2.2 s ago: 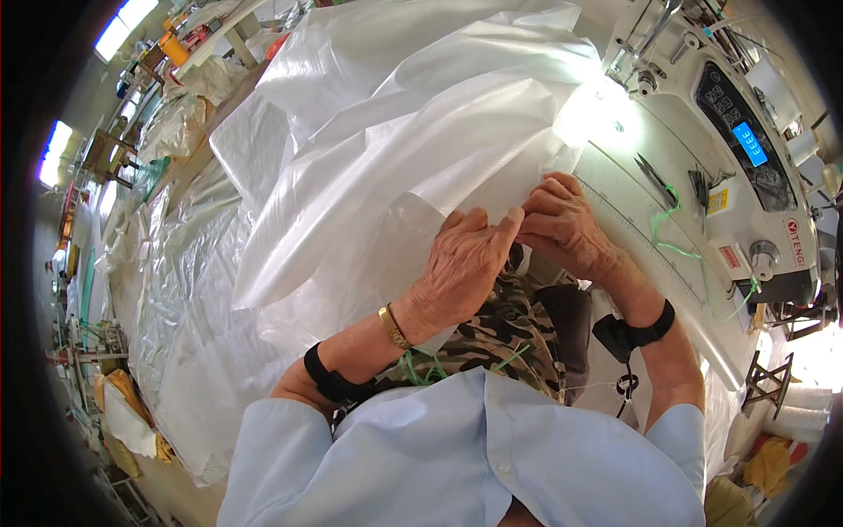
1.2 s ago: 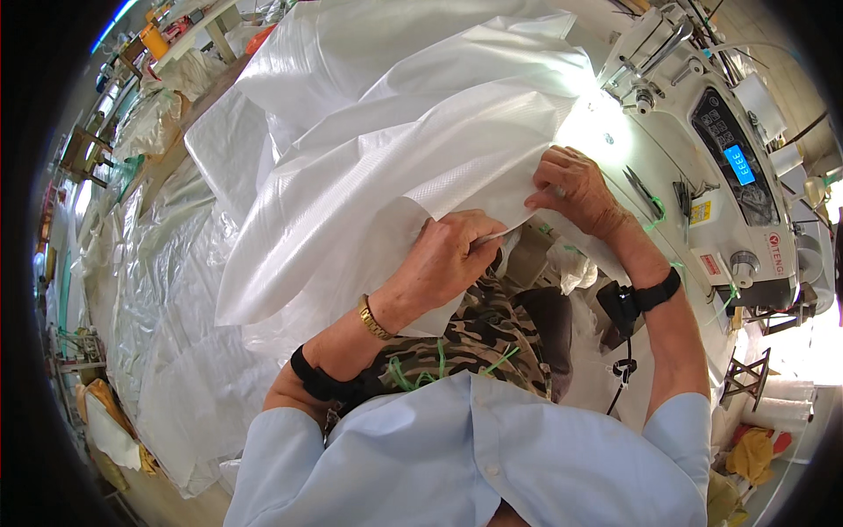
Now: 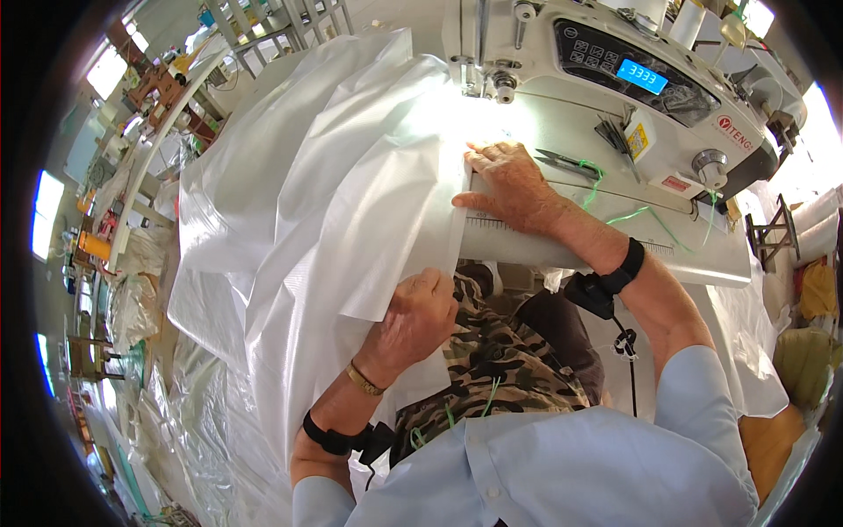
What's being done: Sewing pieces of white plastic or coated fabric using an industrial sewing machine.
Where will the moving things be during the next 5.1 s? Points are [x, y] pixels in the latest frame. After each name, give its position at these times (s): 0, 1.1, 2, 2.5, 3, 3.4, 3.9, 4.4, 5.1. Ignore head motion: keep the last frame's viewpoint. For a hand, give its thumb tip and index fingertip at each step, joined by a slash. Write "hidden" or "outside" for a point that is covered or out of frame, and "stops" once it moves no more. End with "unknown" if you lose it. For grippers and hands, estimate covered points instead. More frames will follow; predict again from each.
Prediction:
white woven plastic bag with clear liner: [329, 224] [323, 216] [321, 217] [316, 212] [319, 187] [325, 195] [335, 182] [319, 210] [295, 274]
left hand: [446, 296]/[439, 298] [456, 204]/[448, 204] [454, 165]/[450, 161] [454, 155]/[446, 154] [450, 149]/[444, 142] [454, 145]/[446, 135] [450, 144]/[444, 131] [427, 178]/[422, 168] [462, 165]/[451, 173]
right hand: [456, 205]/[471, 157] [478, 170]/[467, 155] [472, 168]/[472, 159] [580, 311]/[580, 285] [581, 433]/[594, 395] [587, 442]/[603, 412] [570, 440]/[582, 412] [568, 454]/[571, 430] [575, 413]/[572, 394]

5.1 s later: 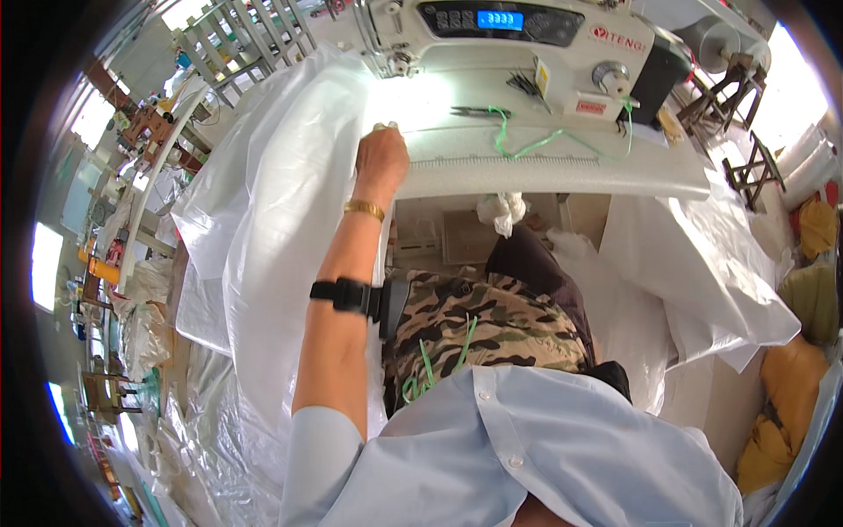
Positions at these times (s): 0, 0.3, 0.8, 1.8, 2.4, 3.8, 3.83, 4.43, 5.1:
white woven plastic bag with clear liner: [277, 237] [315, 218] [319, 216] [318, 191] [320, 229] [300, 246] [303, 242] [314, 221] [291, 256]
left hand: [398, 133]/[393, 143] [293, 159]/[305, 133] [254, 168]/[244, 170] [281, 173]/[279, 182] [206, 197]/[199, 181] [339, 305]/[335, 303] [328, 305]/[321, 300] [336, 280]/[319, 260] [311, 358]/[309, 350]
right hand: [568, 367]/[562, 349] [588, 388]/[578, 376] [492, 263]/[484, 254] [377, 263]/[381, 282] [449, 263]/[441, 268] [445, 280]/[438, 291] [445, 278]/[438, 289] [451, 269]/[446, 281] [425, 279]/[424, 293]

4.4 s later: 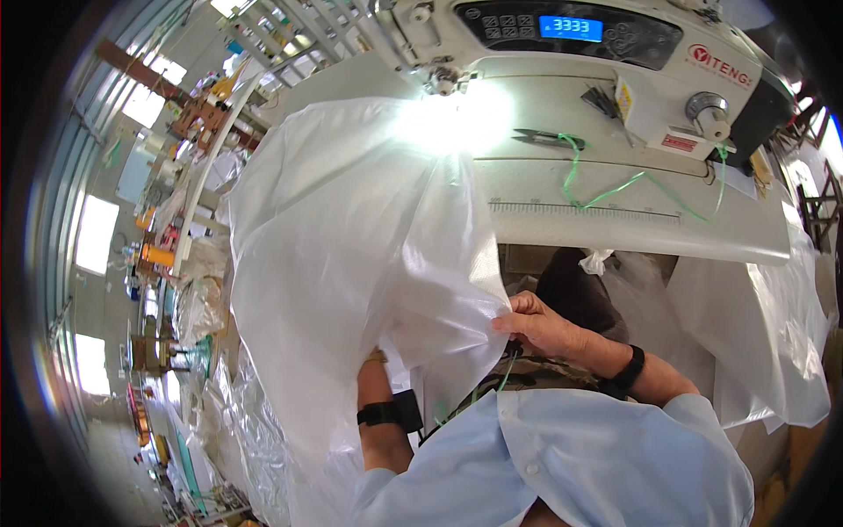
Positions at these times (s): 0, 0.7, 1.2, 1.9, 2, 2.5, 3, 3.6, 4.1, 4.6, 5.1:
white woven plastic bag with clear liner: [356, 250] [340, 265] [359, 267] [356, 261] [355, 261] [353, 275] [365, 268] [355, 271] [357, 272] [367, 285] [362, 269]
left hand: [374, 319]/[358, 295] [356, 361]/[355, 353] [457, 348]/[465, 324] [336, 263]/[340, 264] [323, 259]/[330, 258] [294, 234]/[302, 234] [354, 265]/[344, 259] [349, 302]/[334, 281] [278, 262]/[277, 237] [363, 244]/[366, 264] [427, 306]/[422, 309]
right hand: [491, 325]/[485, 335] [470, 318]/[468, 329] [486, 311]/[499, 309] [433, 239]/[426, 249] [432, 223]/[422, 237] [421, 224]/[410, 233] [420, 252]/[409, 263] [508, 299]/[518, 320] [504, 307]/[517, 326] [475, 317]/[488, 333] [447, 333]/[462, 336]

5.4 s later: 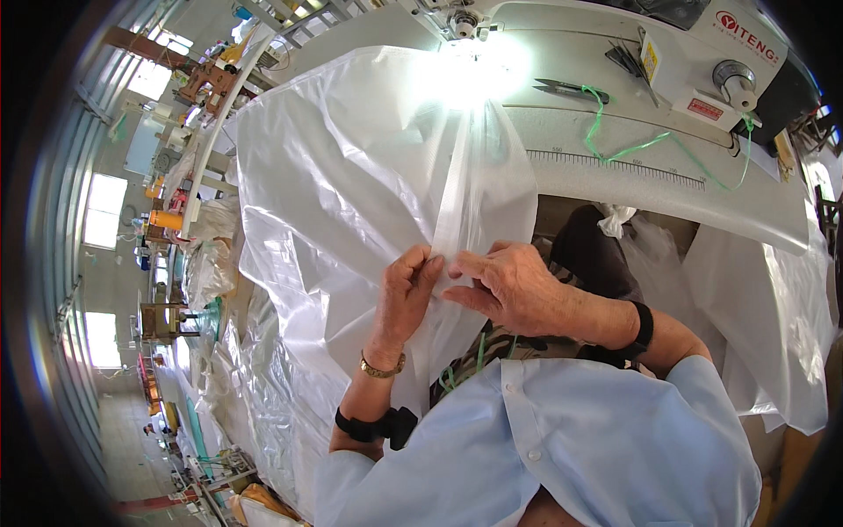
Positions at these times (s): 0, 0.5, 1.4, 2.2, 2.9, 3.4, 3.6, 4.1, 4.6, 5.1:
white woven plastic bag with clear liner: [369, 211] [363, 217] [363, 213] [350, 210] [332, 166] [335, 187] [332, 193] [335, 205] [336, 209] [336, 213]
left hand: [441, 259]/[435, 268] [445, 260]/[445, 264] [444, 235]/[439, 255] [448, 229]/[445, 238] [361, 193]/[364, 187] [400, 255]/[405, 240] [406, 255]/[406, 240] [415, 251]/[412, 236] stops
right hand: [453, 292]/[472, 284] [470, 288]/[487, 286] [515, 241]/[537, 232] [450, 283]/[463, 279] [347, 228]/[337, 214] [432, 252]/[444, 252] [464, 104]/[477, 106] [480, 87]/[475, 79] [476, 93]/[469, 83] [478, 91]/[476, 88]

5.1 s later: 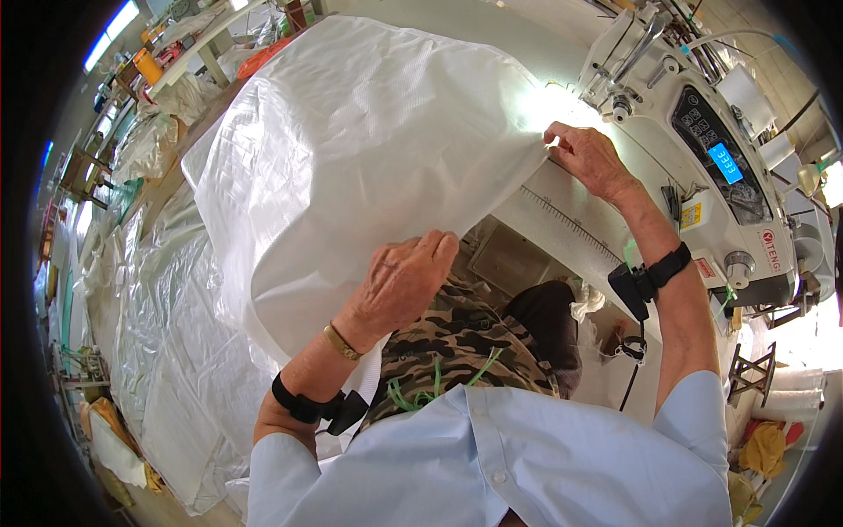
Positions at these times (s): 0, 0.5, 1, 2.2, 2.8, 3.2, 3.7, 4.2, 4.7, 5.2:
white woven plastic bag with clear liner: [362, 171] [362, 173] [362, 173] [378, 169] [372, 170] [378, 172] [395, 183] [389, 176] [394, 173] [405, 165]
left hand: [438, 259]/[447, 241] [438, 256]/[445, 236] [442, 261]/[450, 245] [465, 262]/[471, 237] [466, 242]/[462, 241] [439, 261]/[463, 227] [544, 291]/[548, 284] [498, 286]/[509, 267] [493, 280]/[508, 265] [490, 275]/[505, 258]
right hand: [559, 149]/[556, 145] [529, 192]/[508, 184] [569, 151]/[565, 145] [553, 142]/[552, 138] [560, 144]/[555, 141] [554, 141]/[557, 139] [563, 151]/[562, 139] [558, 157]/[572, 143] [551, 161]/[564, 141] [544, 161]/[554, 161]

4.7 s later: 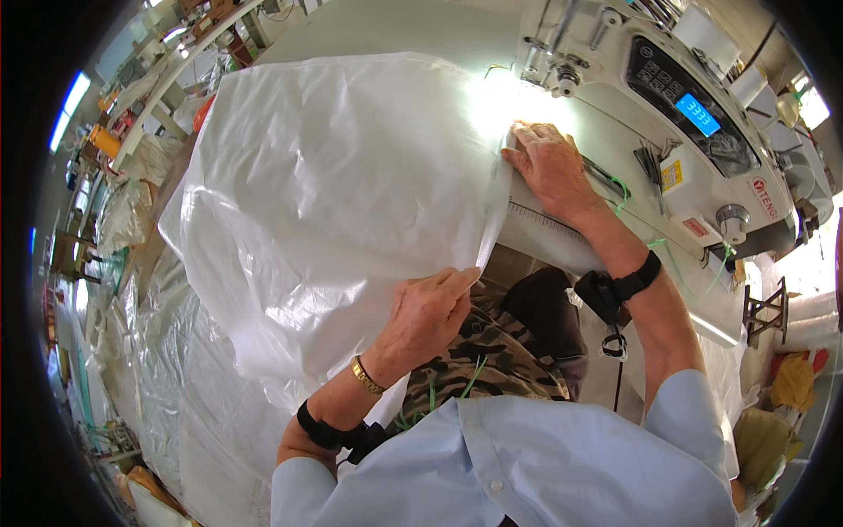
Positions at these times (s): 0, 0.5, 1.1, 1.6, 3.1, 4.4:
white woven plastic bag with clear liner: [342, 204] [349, 196] [350, 190] [345, 187] [351, 157] [349, 210]
left hand: [465, 293]/[478, 274] [461, 288]/[473, 268] [466, 272]/[478, 250] [454, 253]/[465, 234] [480, 162]/[474, 166] [382, 138]/[373, 110]
right hand: [506, 151]/[516, 126] [498, 153]/[510, 149] [497, 145]/[510, 147] [495, 157]/[503, 135] [494, 173]/[497, 140] [414, 322]/[412, 316]

